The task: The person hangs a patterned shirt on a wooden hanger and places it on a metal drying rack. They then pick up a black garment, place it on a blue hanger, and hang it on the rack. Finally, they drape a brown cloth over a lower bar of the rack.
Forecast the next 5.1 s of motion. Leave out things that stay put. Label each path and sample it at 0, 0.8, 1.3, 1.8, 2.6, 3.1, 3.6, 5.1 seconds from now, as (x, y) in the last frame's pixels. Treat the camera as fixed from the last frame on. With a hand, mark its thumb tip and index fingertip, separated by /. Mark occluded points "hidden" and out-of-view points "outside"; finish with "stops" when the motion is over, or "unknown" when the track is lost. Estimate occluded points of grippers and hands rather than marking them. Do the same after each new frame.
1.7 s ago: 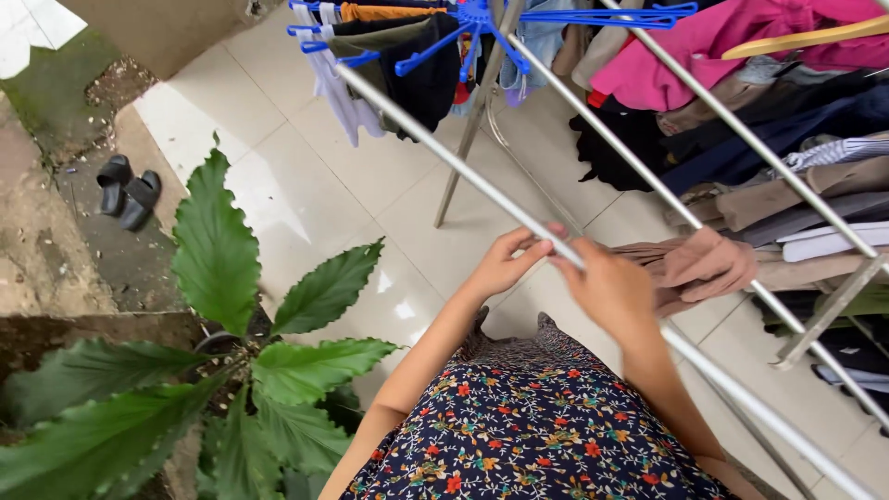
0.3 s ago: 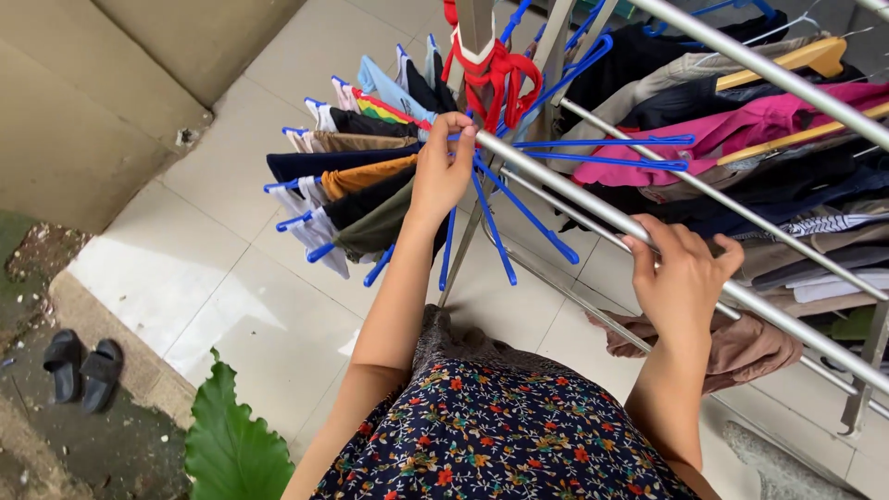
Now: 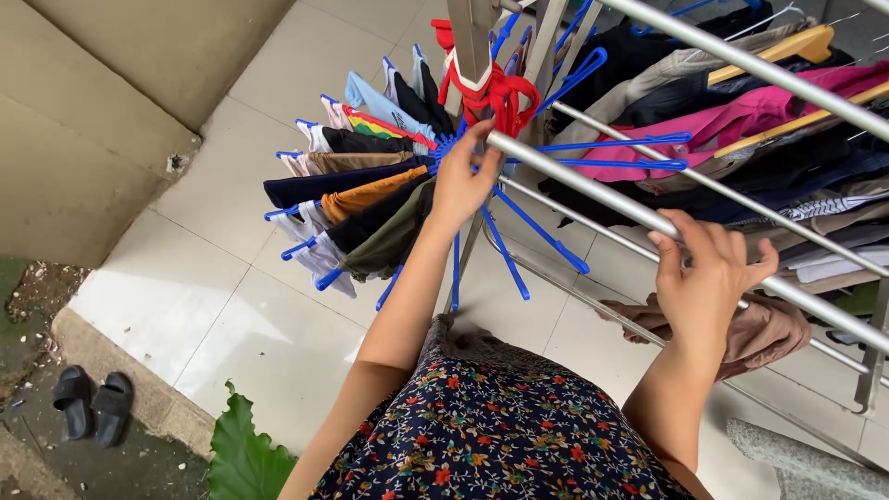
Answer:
long silver metal pole: (688, 236) (689, 226) (682, 227) (683, 239) (689, 208) (683, 202) (683, 202) (698, 223)
red fabric strap: (497, 94) (473, 132) (479, 129) (481, 124) (511, 117) (508, 99) (512, 105) (500, 106)
left hand: (498, 150)/(495, 123) (449, 194)/(456, 183) (477, 195)/(490, 201) (489, 188)/(493, 177) (569, 174)/(560, 168) (588, 147)/(576, 139) (583, 161)/(583, 142) (521, 152)/(515, 165)
right hand: (657, 232)/(661, 216) (662, 220)/(668, 205) (660, 222)/(667, 210) (652, 228)/(655, 216) (660, 202)/(669, 187) (664, 196)/(669, 185) (660, 199)/(666, 183) (651, 203)/(653, 190)

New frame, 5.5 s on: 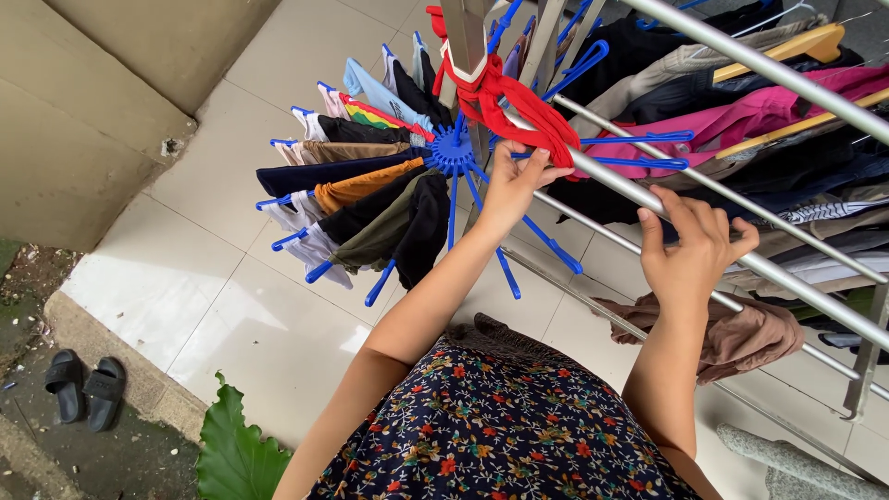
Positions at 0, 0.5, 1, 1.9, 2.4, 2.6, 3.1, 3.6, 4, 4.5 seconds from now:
long silver metal pole: (690, 225) (686, 238) (668, 233) (664, 232) (668, 206) (668, 206) (667, 232) (665, 223) (679, 180) (681, 188)
red fabric strap: (517, 106) (513, 109) (523, 102) (498, 96) (492, 98) (492, 93) (489, 97) (500, 97) (489, 91) (488, 93)
left hand: (542, 152)/(532, 150) (553, 148)/(548, 142) (555, 161)/(548, 150) (531, 167)/(527, 144) (512, 157)/(510, 143) (495, 141)/(501, 134) (475, 123)/(493, 125) (505, 129)/(522, 114) (518, 144)/(522, 113) (505, 145)/(502, 111)
right hand: (646, 206)/(653, 191) (531, 156)/(551, 135) (582, 127)/(579, 126) (511, 159)/(526, 161) (527, 130)/(533, 110) (530, 128)/(530, 116) (519, 148)/(525, 143) (506, 159)/(530, 132) (544, 87)/(549, 85) (544, 89)/(555, 103)

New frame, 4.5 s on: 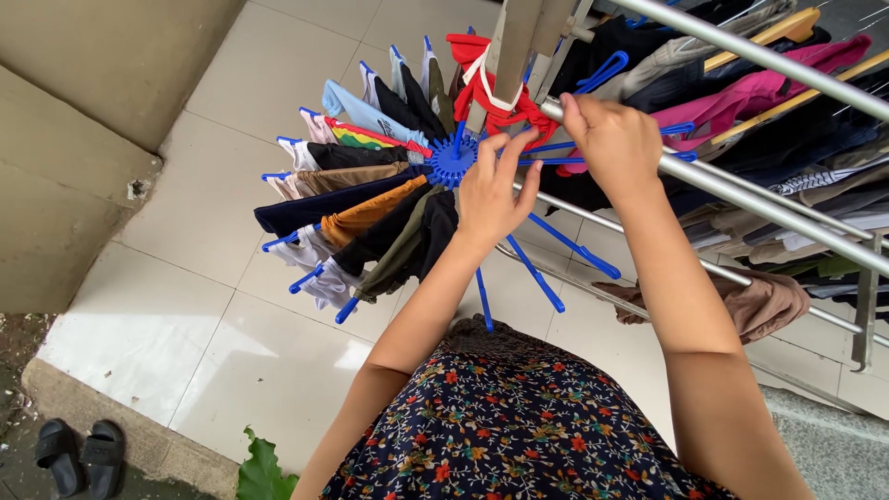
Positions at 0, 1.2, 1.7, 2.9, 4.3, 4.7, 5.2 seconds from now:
long silver metal pole: (715, 185) (709, 228) (713, 227) (710, 215) (715, 207) (707, 209) (719, 208)
left hand: (534, 161)/(531, 128) (536, 159)/(529, 148) (533, 169)/(521, 142) (526, 164)/(528, 135) (558, 152)/(538, 125) (547, 150)/(535, 129) (541, 143)/(536, 131)
right hand: (565, 100)/(574, 112) (547, 141)/(553, 164) (552, 167)/(542, 145) (558, 168)/(558, 137) (555, 97)/(552, 99) (553, 139)/(556, 102) (550, 147)/(556, 107)

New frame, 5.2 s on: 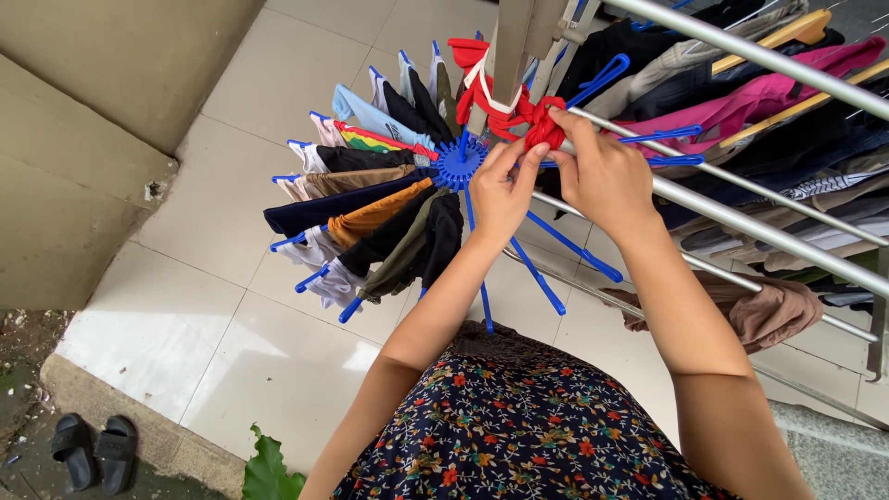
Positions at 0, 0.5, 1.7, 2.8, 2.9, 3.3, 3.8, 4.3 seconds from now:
long silver metal pole: (718, 212) (705, 219) (716, 191) (715, 234) (710, 240) (702, 248) (700, 248) (707, 241)
red fabric strap: (525, 117) (516, 122) (527, 126) (502, 136) (500, 134) (501, 132) (512, 125) (507, 124)
left hand: (540, 148)/(535, 136) (513, 161)/(512, 134) (541, 187)/(543, 182) (505, 157)/(503, 151) (495, 155)/(488, 143) (478, 174)/(475, 161) (496, 192)/(459, 166) (484, 176)/(515, 145)
right hand: (549, 152)/(555, 112) (547, 165)/(553, 131) (571, 135)/(562, 118) (546, 172)/(546, 151) (543, 178)/(541, 159) (539, 191)/(535, 174) (534, 189)/(532, 170) (542, 180)/(539, 160)

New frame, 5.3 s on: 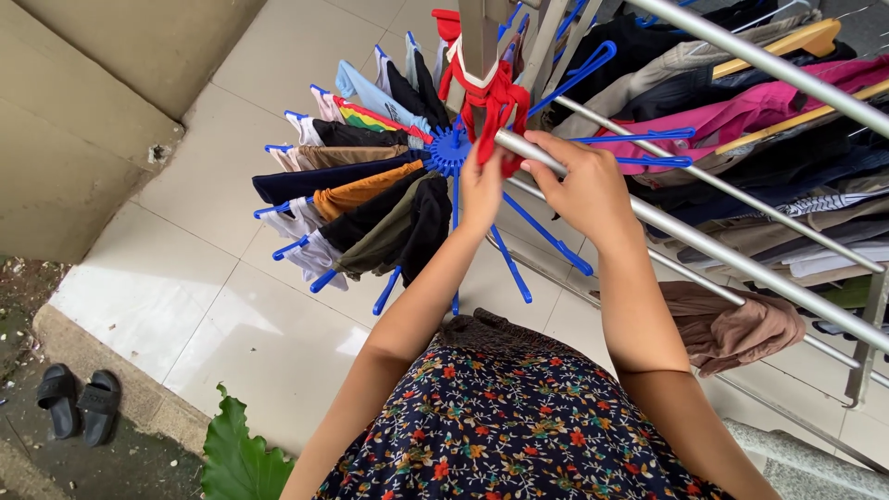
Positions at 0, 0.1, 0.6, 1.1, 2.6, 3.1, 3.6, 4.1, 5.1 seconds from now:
long silver metal pole: (692, 237) (690, 233) (679, 243) (672, 259) (690, 218) (700, 206) (700, 195) (701, 197) (700, 204)
red fabric strap: (497, 108) (491, 115) (488, 132) (502, 136) (547, 112) (557, 98) (553, 98) (557, 103) (533, 96)
left hand: (499, 148)/(505, 138) (477, 157)/(486, 167) (497, 226)/(484, 233) (511, 208)/(532, 228) (558, 128)/(557, 157) (564, 127)/(549, 161) (564, 118)/(544, 150) (559, 120)/(540, 154) (534, 124)/(551, 125)
right hand: (532, 159)/(525, 134) (534, 159)/(527, 134) (528, 169)/(524, 146) (523, 184)/(513, 162) (612, 133)/(621, 131) (632, 98)/(607, 105) (625, 151)/(618, 149) (602, 60)/(628, 94) (552, 122)/(549, 104)

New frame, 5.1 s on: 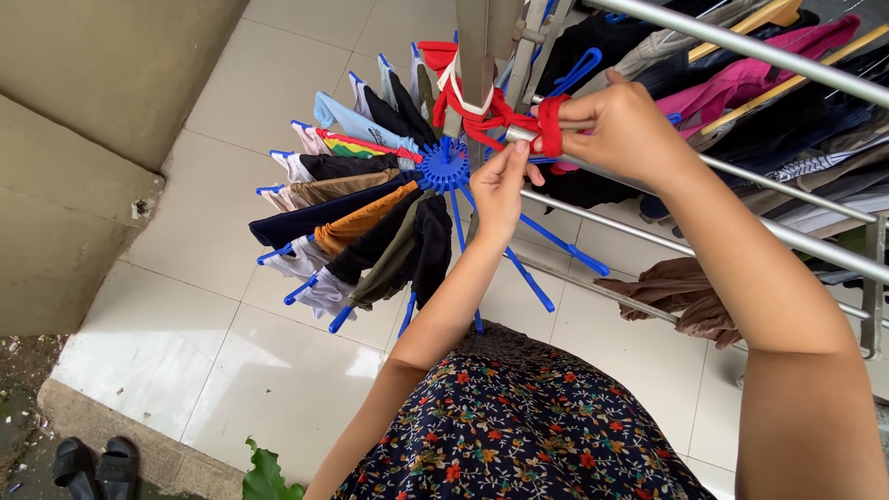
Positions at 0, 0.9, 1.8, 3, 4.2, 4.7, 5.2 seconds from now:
long silver metal pole: (697, 203) (680, 218) (678, 203) (681, 209) (683, 215) (680, 208) (680, 220)
red fabric strap: (520, 119) (500, 124) (491, 118) (513, 124) (515, 125) (517, 122) (511, 127)
left hand: (523, 146)/(540, 144) (484, 126)/(493, 139) (466, 136)/(516, 122) (502, 144)/(509, 126) (505, 141)/(506, 137) (504, 126)/(539, 130) (490, 160)/(503, 134)
right hand: (541, 142)/(535, 125) (515, 144)/(517, 120) (540, 135)/(528, 149) (561, 83)/(530, 108) (585, 71)/(560, 72) (594, 57)/(571, 62) (579, 66)/(557, 68)

